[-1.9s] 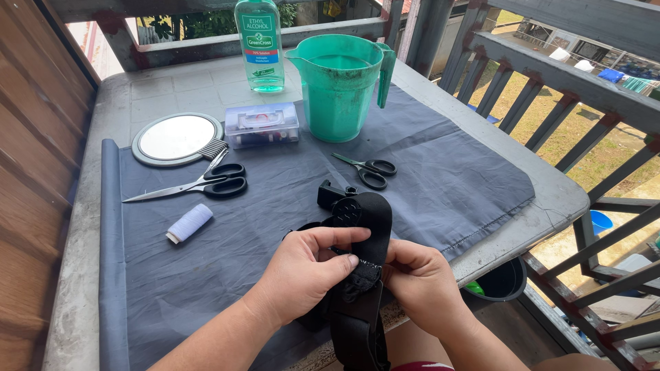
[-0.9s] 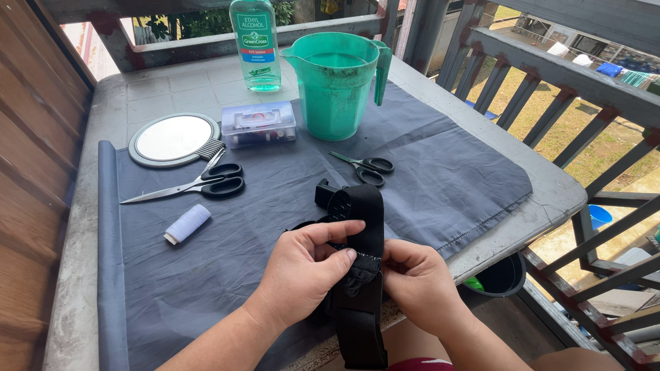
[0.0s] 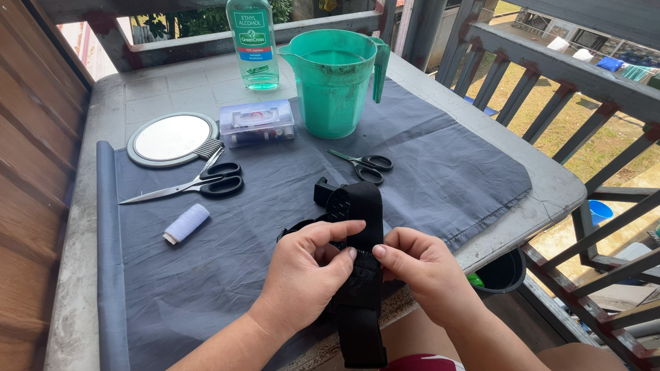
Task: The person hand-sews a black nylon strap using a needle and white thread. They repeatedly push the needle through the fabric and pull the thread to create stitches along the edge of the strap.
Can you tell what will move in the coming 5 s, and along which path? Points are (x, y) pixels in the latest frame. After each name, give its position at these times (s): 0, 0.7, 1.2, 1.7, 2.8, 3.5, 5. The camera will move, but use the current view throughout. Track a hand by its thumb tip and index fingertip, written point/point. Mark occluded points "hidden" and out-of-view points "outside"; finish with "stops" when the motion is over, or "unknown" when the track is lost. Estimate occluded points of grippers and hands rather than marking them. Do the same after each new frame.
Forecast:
black nylon strap with mount: (357, 265) (353, 266) (355, 269) (364, 271) (366, 271) (366, 271) (374, 275)
sewing needle with white thread: (373, 254) (360, 256) (381, 262) (547, 223) (394, 271) (388, 273) (404, 275)
left hand: (355, 256)/(363, 229) (353, 267)/(365, 240) (355, 268)/(369, 242) (371, 271)/(392, 246) (378, 279)/(392, 249) (382, 285)/(400, 260) (373, 278)/(388, 247)
right hand: (380, 250)/(380, 259) (371, 263)/(387, 264) (393, 257)/(399, 259) (558, 225)/(560, 234) (402, 280)/(405, 279) (395, 277)/(402, 276) (383, 275)/(381, 267)

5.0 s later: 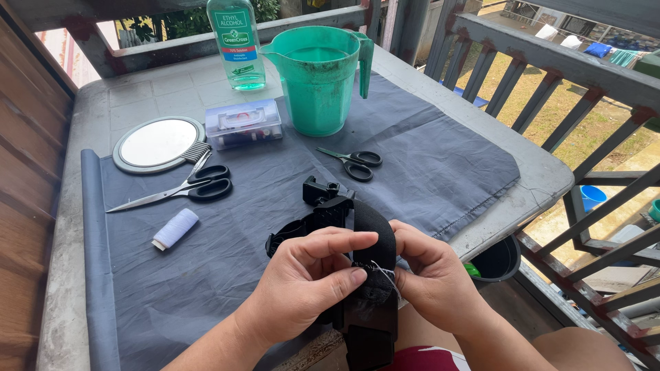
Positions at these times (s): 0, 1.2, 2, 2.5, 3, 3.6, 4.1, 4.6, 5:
sewing needle with white thread: (394, 270) (496, 194) (400, 259) (398, 271) hidden hidden hidden hidden hidden
left hand: (362, 275)/(376, 243) (359, 278)/(375, 246) (362, 281)/(381, 250) (363, 283)/(382, 253) (365, 285)/(386, 256) (362, 284)/(385, 256) (363, 288)/(385, 257) (358, 283)/(381, 250) (356, 281)/(379, 253)
right hand: (373, 271)/(371, 263) (497, 198)/(494, 208) (392, 266)/(391, 260) (386, 276)/(386, 272) (381, 280)/(382, 283) (388, 276)/(392, 279) stops

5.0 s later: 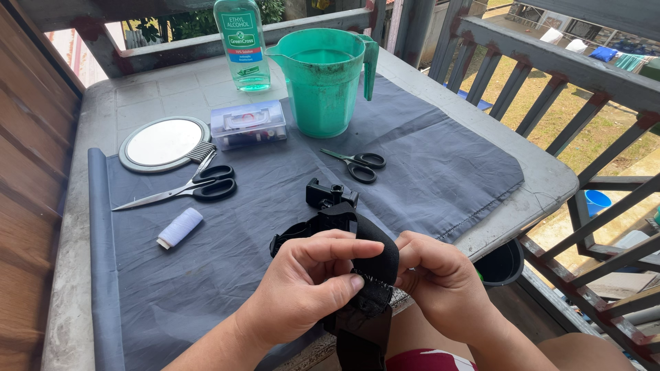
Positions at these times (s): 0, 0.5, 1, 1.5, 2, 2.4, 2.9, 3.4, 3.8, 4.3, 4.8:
right hand: (391, 277)/(393, 280) (380, 285)/(385, 285) (380, 280)/(383, 281) (383, 281)/(389, 281) (387, 278)/(389, 278) (384, 282)/(388, 283) stops

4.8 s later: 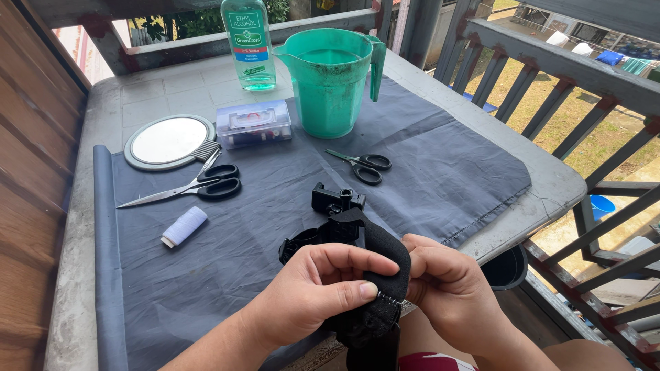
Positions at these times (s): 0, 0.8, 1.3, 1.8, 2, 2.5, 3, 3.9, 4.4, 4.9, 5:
black nylon strap with mount: (371, 285) (369, 285) (369, 283) (370, 284) (371, 285) (370, 284) (364, 274) stops
sewing needle with white thread: hidden hidden (394, 291) (395, 292) (392, 293) (377, 287) (374, 274) (580, 234) (490, 244) (387, 269) (385, 271)
left hand: (372, 290)/(391, 271) (370, 289)/(390, 271) (369, 284)/(388, 266) (371, 286)/(388, 266) (372, 287)/(388, 270) (376, 287)/(392, 269) (375, 287)/(387, 247) (364, 273)/(382, 232) (366, 276)/(375, 224) (371, 282)/(384, 233) (371, 282)/(385, 234)
right hand: (390, 289)/(394, 290) (391, 289)/(396, 290) (388, 291)/(387, 282) (393, 292)/(390, 286) (391, 289)/(389, 286) (387, 290)/(375, 268) (387, 285)/(387, 277) (601, 242)/(596, 250) (502, 258)/(501, 245) (402, 286)/(403, 280) (398, 288)/(399, 282)

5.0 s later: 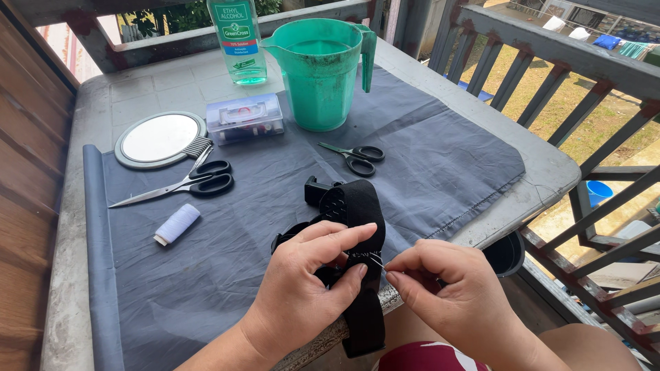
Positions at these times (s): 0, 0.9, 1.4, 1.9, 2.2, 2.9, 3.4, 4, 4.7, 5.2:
black nylon strap with mount: (356, 261) (356, 264) (357, 266) (352, 256) (354, 259) (363, 265) stops
sewing needle with white thread: (378, 263) (379, 265) (378, 261) (378, 257) (376, 256) (379, 257) (398, 267) (402, 247) (400, 273) (406, 267)
left hand: (364, 274)/(377, 226) (369, 277)/(385, 235) (365, 276)/(391, 244) (353, 260)/(358, 211) (360, 268)/(369, 219) (366, 274)/(374, 218) (366, 284)/(380, 235) (360, 286)/(374, 230) stops
right hand: (392, 279)/(393, 274) (390, 278)/(390, 275) (380, 268)/(379, 264) (383, 273)/(391, 267) (383, 267)/(390, 263) (420, 240)/(409, 223) (381, 269)/(381, 266) (406, 255)/(413, 253) (380, 288)/(371, 250) (402, 274)/(396, 270)

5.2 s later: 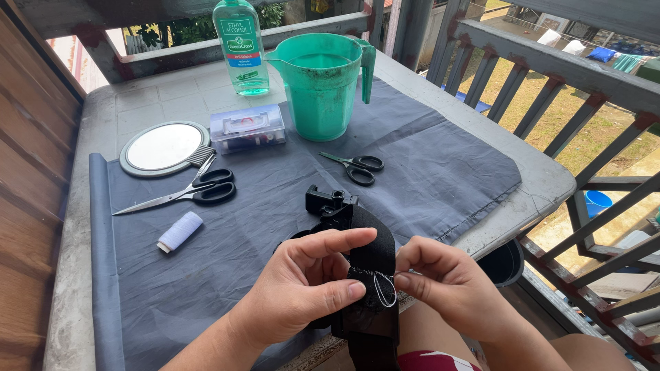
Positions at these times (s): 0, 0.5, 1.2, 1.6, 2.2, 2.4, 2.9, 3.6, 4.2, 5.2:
black nylon strap with mount: (364, 275) (365, 275) (362, 275) (354, 270) (358, 272) (360, 272) (338, 262) (346, 258) (347, 261) (352, 263)
sewing needle with white thread: (404, 273) (455, 233) (445, 229) (481, 239) (395, 331) (414, 305) (449, 256) (510, 220) (408, 240) (363, 259)
left hand: (357, 289)/(371, 238) (358, 290)/(372, 239) (357, 288)/(372, 236) (348, 279)/(359, 224) (354, 279)/(363, 228) (353, 280)/(365, 227) (329, 257)/(338, 204) (350, 279)/(347, 192) (352, 255)/(348, 203) (358, 276)/(358, 242)
right hand: (400, 280)/(394, 277) (470, 233)/(465, 233) (452, 232)/(449, 230) (495, 240)/(492, 236) (447, 255)/(445, 244) (385, 302)/(361, 277) (475, 260)/(464, 267) (516, 221)/(518, 222) (421, 242)/(421, 236) (366, 265)/(373, 258)

